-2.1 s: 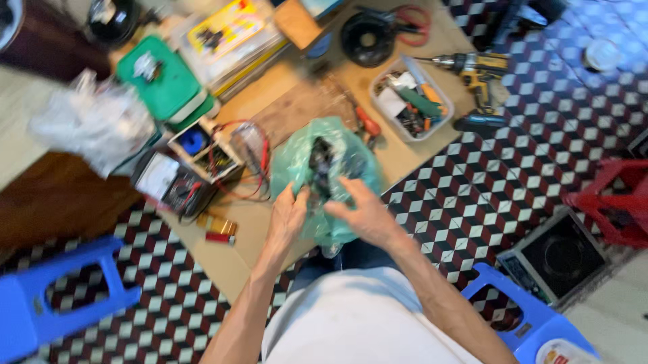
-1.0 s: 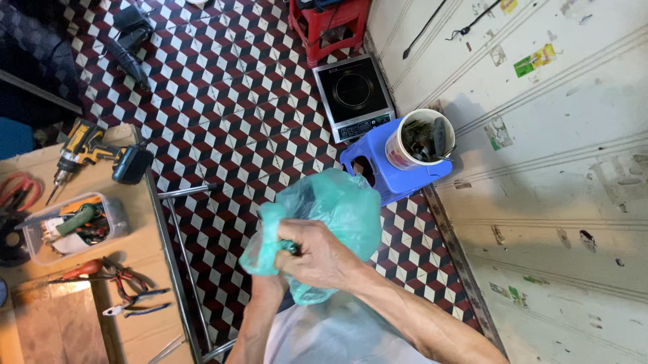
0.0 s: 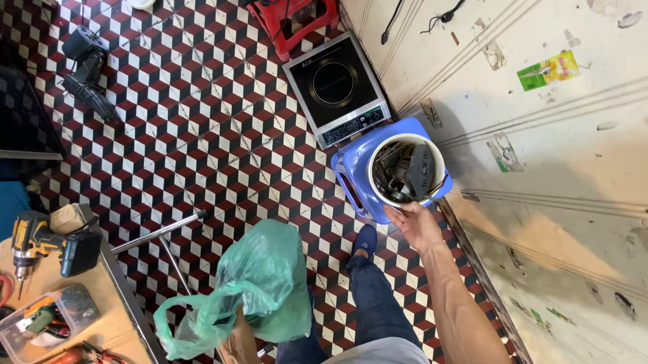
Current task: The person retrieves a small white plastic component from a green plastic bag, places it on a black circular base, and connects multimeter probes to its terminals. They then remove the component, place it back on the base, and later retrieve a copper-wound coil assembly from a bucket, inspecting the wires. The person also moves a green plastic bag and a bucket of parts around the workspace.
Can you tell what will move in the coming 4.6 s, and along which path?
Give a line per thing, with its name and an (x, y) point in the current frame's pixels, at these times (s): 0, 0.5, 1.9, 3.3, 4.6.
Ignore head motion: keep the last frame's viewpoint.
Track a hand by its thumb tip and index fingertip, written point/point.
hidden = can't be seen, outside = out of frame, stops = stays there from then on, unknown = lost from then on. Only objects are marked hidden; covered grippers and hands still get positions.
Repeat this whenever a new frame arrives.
green plastic bag: (248, 288) (261, 277) (299, 247) (299, 257) (328, 271)
metal motor with black disc: (410, 170) (410, 170) (438, 214) (450, 211) (452, 223)
left hand: (237, 305)/(229, 300) (256, 299)/(251, 291) (291, 254)/(277, 241) (294, 271)/(286, 265) (319, 288)/(308, 279)
right hand: (403, 206)/(398, 201) (393, 215)/(401, 212) (493, 236)/(497, 219) (459, 233)/(469, 236) (460, 251)/(467, 253)

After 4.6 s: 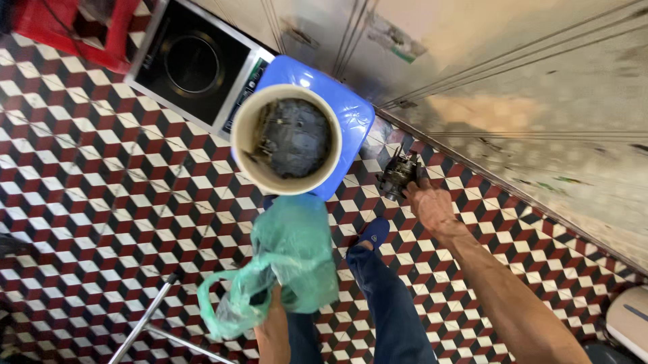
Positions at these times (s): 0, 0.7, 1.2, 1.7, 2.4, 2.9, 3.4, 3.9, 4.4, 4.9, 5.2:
green plastic bag: (278, 265) (284, 273) (278, 275) (231, 272) (275, 157) (264, 187) (264, 187) hidden hidden hidden hidden
white plastic bucket: (287, 140) (287, 140) (287, 140) (326, 168) (369, 323) (283, 337) outside outside outside outside outside
metal motor with black disc: (401, 174) (374, 139) (403, 191) (403, 191) (403, 191) (403, 191) hidden hidden hidden hidden hidden
stack of dark metal plates: (297, 138) (297, 138) (297, 138) (324, 165) (364, 321) (279, 326) outside outside outside outside outside
left hand: (275, 281)/(260, 275) (271, 276)/(260, 272) (270, 269)/(262, 266) (234, 275)/(232, 277) (274, 163)/(263, 175) (228, 292)/(224, 268) outside outside outside outside outside
right hand: (407, 192)/(413, 192) (401, 168)/(405, 156) (384, 221)/(386, 213) (344, 200)/(340, 197) (373, 338)/(370, 338) outside/(308, 363) outside outside outside outside unknown

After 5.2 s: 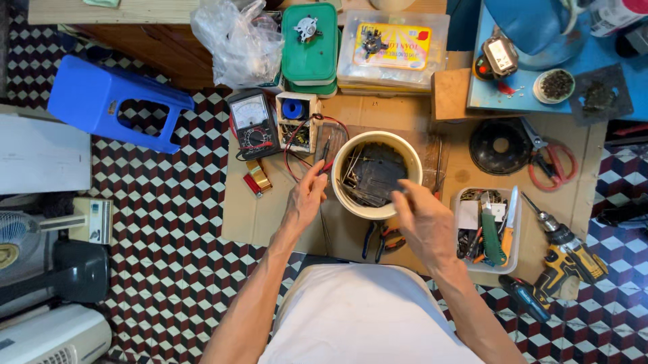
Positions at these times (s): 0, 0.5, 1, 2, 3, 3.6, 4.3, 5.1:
dark E-shaped metal plate: hidden (373, 175) (370, 198) (288, 222) stops
brass-coloured square metal bracket: hidden hidden hidden hidden (357, 164) (356, 172) (383, 184) (338, 173)
brass-coloured square metal bracket: hidden hidden hidden hidden (361, 162) (364, 167) (389, 182) (416, 171)
left hand: (324, 177)/(322, 163) (306, 203)/(302, 191) (344, 193)/(351, 189) (284, 227)/(272, 221) (332, 203)/(326, 191) (337, 202)/(334, 187) (367, 192)/(372, 184) (313, 179)/(331, 174)
right hand: (393, 200)/(402, 184) (375, 186)/(373, 180) (402, 191)/(389, 191) (345, 189)/(356, 178) (350, 174)/(356, 180) (368, 173)/(371, 182) (414, 191)/(399, 195) (446, 183)/(429, 180)

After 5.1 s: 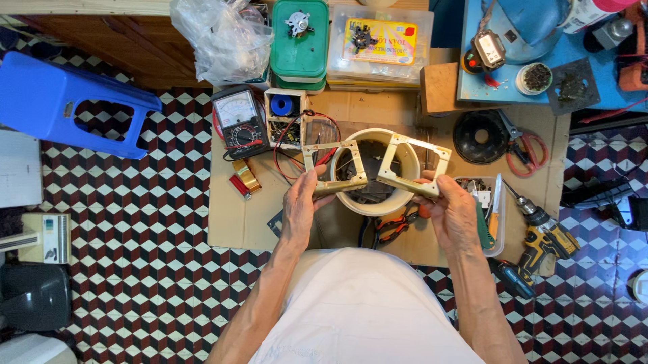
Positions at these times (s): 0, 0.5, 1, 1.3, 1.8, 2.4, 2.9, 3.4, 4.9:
brass-coloured square metal bracket: (334, 167) (344, 174) (352, 180) (363, 186) (358, 183) (257, 217) stops
brass-coloured square metal bracket: (413, 165) (365, 180) (361, 181) (367, 186) (362, 184) (258, 218) stops
left hand: (310, 173)/(326, 168) (320, 179)/(340, 176) (327, 183)/(353, 184) (357, 202)/(375, 192) (376, 221)/(367, 198) (280, 228)/(273, 216) (280, 232)/(266, 214) (274, 242)/(259, 230) (364, 164)/(372, 162)
right hand: (444, 177)/(426, 174) (392, 183)/(384, 176) (389, 185)/(381, 174) (388, 189)/(378, 184) (374, 202)/(360, 206) (388, 199)/(386, 194) (373, 163)/(376, 156) (372, 156)/(375, 153) (394, 179)/(382, 175)

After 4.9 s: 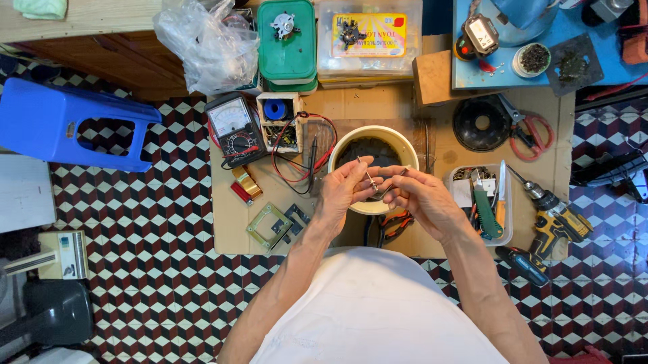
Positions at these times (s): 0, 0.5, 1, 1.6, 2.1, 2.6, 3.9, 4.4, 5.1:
long thin bolt: (368, 175) (370, 176) (367, 176) (370, 178) (366, 176) hidden (266, 220) stops
long thin bolt: (394, 183) (393, 188) (394, 187) (397, 189) (403, 192) hidden (269, 224) stops
left hand: (362, 164)/(371, 160) (359, 161)/(371, 161) (358, 162)/(370, 159) (364, 166)/(374, 164) (360, 166)/(372, 162) (343, 214)/(346, 200) (303, 200)/(298, 190) (350, 178)/(337, 163) (345, 186)/(333, 174)
right hand: (394, 177)/(382, 174) (411, 175)/(403, 172) (413, 176)/(403, 171) (416, 177)/(410, 179) (416, 176)/(405, 173) (339, 195)/(340, 191) (366, 178)/(368, 156) (394, 160)/(394, 153) (383, 166)/(385, 165)

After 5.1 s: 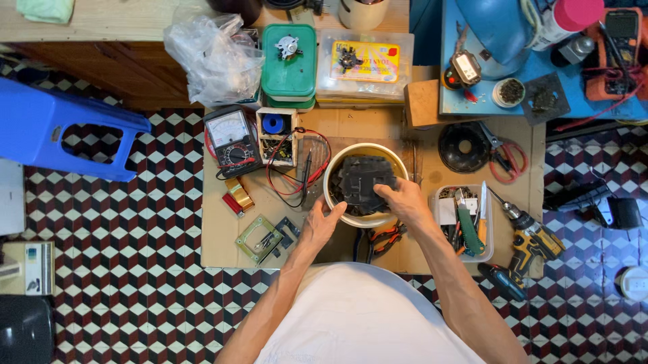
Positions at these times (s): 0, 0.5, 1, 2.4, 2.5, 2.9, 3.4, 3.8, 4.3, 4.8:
white plastic bucket: (366, 185) (356, 172) stops
copper-wound coil with yellow wires: hidden hidden outside outside outside outside outside outside outside (476, 358)
left hand: (341, 204)/(329, 194) (354, 181)/(365, 168) (555, 335)/(559, 313) (581, 203)/(575, 195) (621, 195)/(627, 189) outside (580, 292)/(566, 274) outside outside outside/(455, 332)
right hand: (377, 184)/(379, 184) (408, 218)/(428, 181) (516, 285)/(507, 261) outside/(644, 199) outside outside outside outside outside (591, 298)/(563, 272)

